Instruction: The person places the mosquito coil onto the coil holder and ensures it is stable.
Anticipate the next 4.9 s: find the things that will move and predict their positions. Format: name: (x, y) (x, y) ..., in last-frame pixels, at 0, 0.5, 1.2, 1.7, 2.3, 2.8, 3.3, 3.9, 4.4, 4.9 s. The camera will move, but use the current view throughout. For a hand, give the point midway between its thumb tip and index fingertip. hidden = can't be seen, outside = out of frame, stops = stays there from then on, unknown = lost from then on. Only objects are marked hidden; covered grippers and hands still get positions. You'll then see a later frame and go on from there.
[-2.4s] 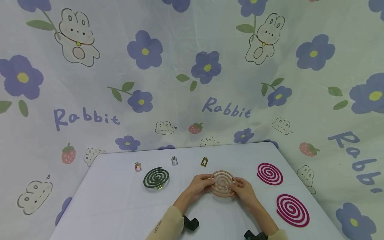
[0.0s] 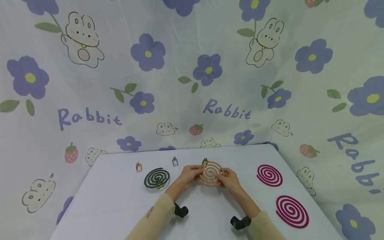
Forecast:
tan mosquito coil: (211, 174) (209, 167) (206, 160) (205, 157) (205, 157) (205, 157) (206, 159) stops
left hand: (201, 169) (200, 163) (198, 157) (198, 155) (197, 154) (198, 155) stops
right hand: (214, 175) (211, 168) (207, 161) (207, 157) (207, 156) (207, 157) stops

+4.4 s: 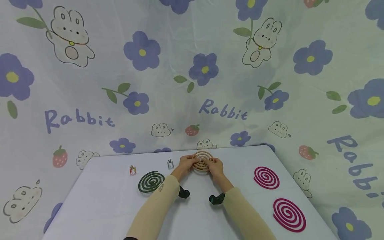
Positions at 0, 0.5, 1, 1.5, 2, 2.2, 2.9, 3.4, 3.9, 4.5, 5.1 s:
left hand: (195, 159) (195, 160) (194, 160) (194, 160) (194, 160) (193, 161) (191, 162) (188, 165) (187, 170) (190, 178) (191, 188)
right hand: (204, 161) (204, 162) (203, 162) (204, 162) (205, 161) (205, 161) (207, 164) (210, 169) (212, 175) (222, 178) (237, 177)

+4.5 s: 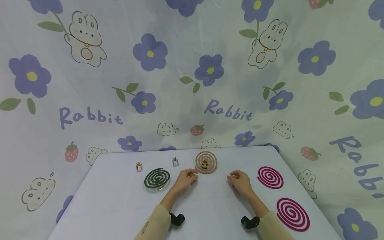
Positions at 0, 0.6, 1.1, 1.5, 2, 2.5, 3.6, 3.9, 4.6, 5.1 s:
magenta mosquito coil: (271, 177) (271, 177) (271, 177) (270, 176) (270, 176) (270, 176) (254, 178) (250, 179) (242, 182) (239, 184)
left hand: (194, 177) (194, 186) (187, 191) (176, 194) (158, 197) (144, 198) (157, 197) (165, 195) (178, 192) (186, 191)
right hand: (226, 178) (241, 177) (255, 177) (262, 180) (263, 183) (262, 184) (244, 188) (240, 189) (232, 195) (230, 197)

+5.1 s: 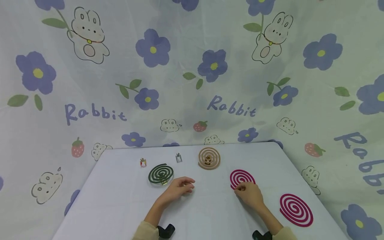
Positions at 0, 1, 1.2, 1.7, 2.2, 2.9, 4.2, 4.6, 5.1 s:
magenta mosquito coil: (242, 180) (243, 181) (242, 181) (242, 182) (242, 181) (242, 181) (237, 183) (233, 183) (227, 184)
left hand: (189, 186) (216, 180) (220, 178) (227, 180) (228, 181) (228, 179) (225, 180) (222, 182) (217, 182)
right hand: (233, 193) (251, 186) (251, 186) (251, 190) (250, 190) (248, 189) (242, 188) (240, 185) (232, 184)

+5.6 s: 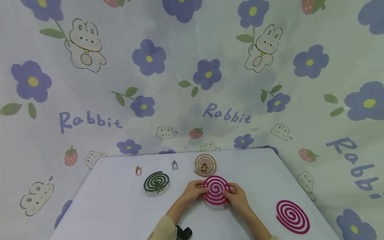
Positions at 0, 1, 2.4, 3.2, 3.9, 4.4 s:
magenta mosquito coil: (216, 190) (200, 185) (181, 155) (175, 143) (174, 149) (175, 153)
left hand: (206, 188) (190, 183) (170, 154) (165, 143) (166, 149) (167, 153)
right hand: (220, 190) (202, 184) (183, 150) (175, 139) (175, 146) (176, 150)

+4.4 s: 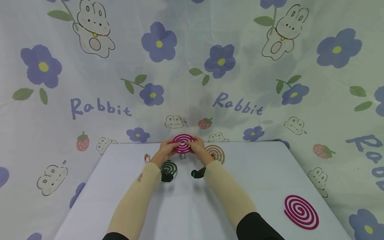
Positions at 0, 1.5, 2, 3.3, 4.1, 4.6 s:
magenta mosquito coil: (184, 144) (182, 151) stops
left hand: (175, 143) (174, 150) (173, 151) (174, 152) (171, 151) (169, 149)
right hand: (184, 141) (183, 148) (183, 149) (183, 150) (184, 150) (186, 151)

